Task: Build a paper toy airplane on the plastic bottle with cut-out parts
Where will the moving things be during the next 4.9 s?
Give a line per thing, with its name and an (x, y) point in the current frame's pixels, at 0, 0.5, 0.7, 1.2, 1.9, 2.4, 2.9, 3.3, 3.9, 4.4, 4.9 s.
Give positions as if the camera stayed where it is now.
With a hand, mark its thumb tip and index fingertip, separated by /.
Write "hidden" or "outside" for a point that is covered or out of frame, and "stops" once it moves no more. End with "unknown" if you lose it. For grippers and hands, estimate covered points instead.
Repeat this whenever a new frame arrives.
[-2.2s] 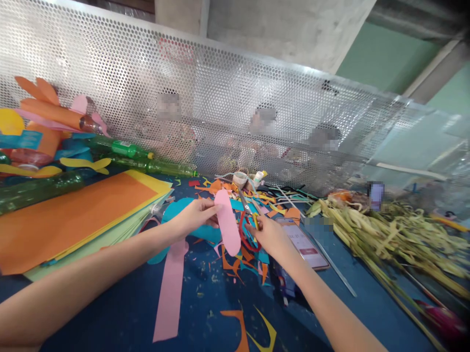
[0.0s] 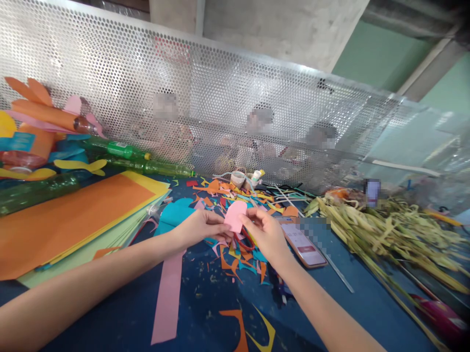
pink oval paper cut-out: (235, 217) (235, 216) (232, 210) (232, 208) (230, 209) (217, 227) (210, 252) (207, 259) (207, 263) stops
left hand: (234, 228)/(235, 231) (233, 226)/(234, 231) (231, 223)/(233, 225) (232, 220)/(234, 226) (233, 224)/(233, 225) (216, 241)/(218, 231) (202, 270)/(208, 262) (202, 270)/(202, 269) (202, 273)/(208, 251) (201, 261)/(207, 243) (203, 259)/(201, 269)
right hand: (240, 215)/(242, 219) (241, 214)/(240, 217) (231, 223)/(232, 225) (232, 222)/(235, 226) (231, 222)/(236, 229) (221, 243)/(222, 245) (213, 268)/(214, 274) (212, 275)/(215, 275) (213, 271)/(216, 271) (217, 265)/(220, 262) (220, 263)/(221, 263)

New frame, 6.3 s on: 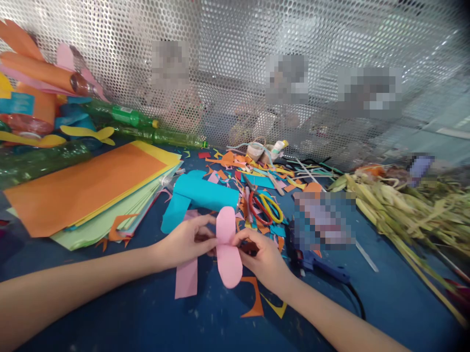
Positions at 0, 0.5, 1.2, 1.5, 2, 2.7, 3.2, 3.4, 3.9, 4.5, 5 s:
pink oval paper cut-out: (228, 246) (228, 230) (226, 248) (232, 231) (236, 244) (230, 246) (228, 250) (227, 249) (224, 251) (230, 237) (231, 229)
left hand: (219, 242)/(222, 228) (224, 248)/(228, 245) (224, 252)/(225, 249) (225, 247)/(226, 245) (222, 249)/(227, 245) (219, 250)/(225, 237) (219, 249)/(225, 237) (220, 246)/(224, 233) (221, 246)/(226, 228) (222, 242)/(225, 238) (222, 247)/(224, 244)

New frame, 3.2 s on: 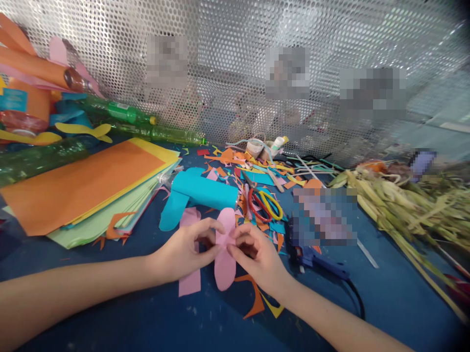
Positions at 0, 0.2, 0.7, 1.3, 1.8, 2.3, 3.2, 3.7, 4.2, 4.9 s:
pink oval paper cut-out: (225, 247) (224, 246) (221, 248) (228, 235) (228, 226) (232, 221) (222, 233) (216, 228) stops
long pink paper strip: (189, 276) (189, 276) (189, 276) (189, 276) (189, 276) (185, 254) (215, 254) (221, 247) (227, 247) (246, 295)
left hand: (217, 247)/(224, 235) (218, 243)/(222, 230) (219, 243)/(224, 226) (220, 239)/(223, 235) (220, 244)/(223, 241) (188, 225)/(213, 218) (213, 238)/(212, 242) (218, 237)/(215, 238) (222, 263)/(220, 269) (229, 276)/(212, 282)
right hand: (229, 246)/(233, 241) (233, 242)/(236, 239) (230, 246)/(232, 243) (232, 244)/(230, 236) (231, 240)/(230, 238) (245, 229)/(237, 226) (236, 235)/(237, 231) (251, 228)/(235, 234) (252, 231)/(241, 227) (238, 240)/(224, 244)

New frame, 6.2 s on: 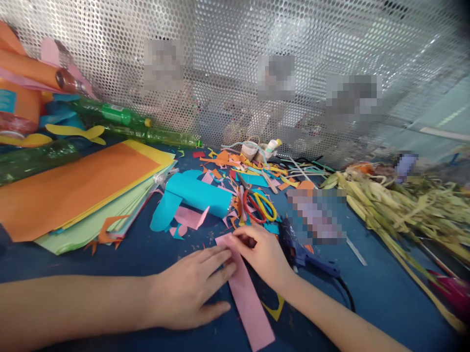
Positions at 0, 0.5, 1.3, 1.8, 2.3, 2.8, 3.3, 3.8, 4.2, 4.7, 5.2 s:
pink pen: (241, 200) (242, 201) (243, 233) (248, 250) (244, 253) (247, 257) (258, 231) (246, 236) (246, 236) (248, 235) (253, 234)
left hand: (227, 309)/(237, 268) (227, 302)/(235, 268) (225, 258)/(230, 231) (227, 263)/(236, 270) (232, 265)/(225, 283) (237, 268)/(228, 279) (218, 268)/(227, 271) (217, 285)/(230, 268) stops
right hand: (235, 236)/(233, 237) (246, 215)/(246, 213) (252, 212)/(257, 225) (225, 245)/(239, 249) (222, 256)/(236, 256) (225, 257)/(239, 259) (255, 216)/(252, 231) (233, 225)/(245, 237) (233, 227)/(244, 239) (235, 225)/(246, 238) (242, 223)/(254, 236)

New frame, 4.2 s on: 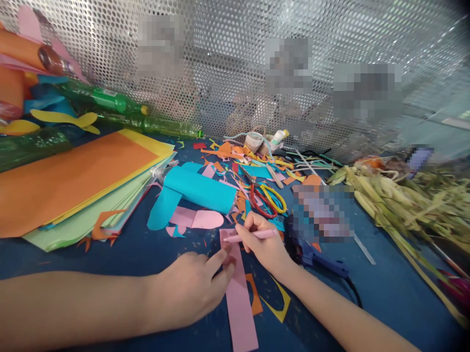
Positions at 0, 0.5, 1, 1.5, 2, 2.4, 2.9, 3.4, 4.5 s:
pink pen: (251, 236) (254, 234) (259, 234) (262, 234) (264, 233) (267, 229) (252, 237) (251, 237) (257, 232)
right hand: (236, 224)/(247, 237) (238, 222)/(250, 236) (246, 220)/(259, 234) (250, 223)/(262, 235) (253, 222)/(265, 235) (256, 213)/(255, 232) (236, 227)/(248, 238) (235, 228)/(246, 240) (242, 221)/(253, 235)

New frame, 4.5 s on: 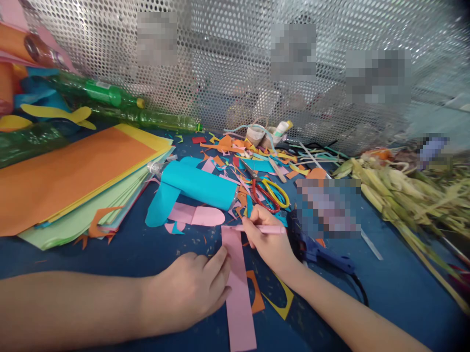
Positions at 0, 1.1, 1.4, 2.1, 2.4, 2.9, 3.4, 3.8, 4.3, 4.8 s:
pink pen: (259, 229) (265, 230) (266, 231) (270, 231) (282, 221) (260, 235) (257, 238) (248, 238) (246, 239) (243, 240)
left hand: (227, 287)/(227, 267) (227, 285)/(233, 264) (227, 285)/(232, 264) (225, 283)/(232, 264) (222, 274)/(236, 257) (218, 239)/(228, 220) (218, 247)/(230, 233) (218, 248)/(223, 239) (220, 249)/(221, 241) (224, 252)/(229, 241)
right hand: (243, 217)/(254, 231) (252, 220)/(265, 232) (254, 221)/(267, 232) (256, 217)/(270, 232) (274, 202)/(278, 223) (257, 217)/(263, 235) (247, 222)/(257, 238) (247, 216)/(247, 237) (240, 216)/(244, 237) (241, 215)/(242, 235)

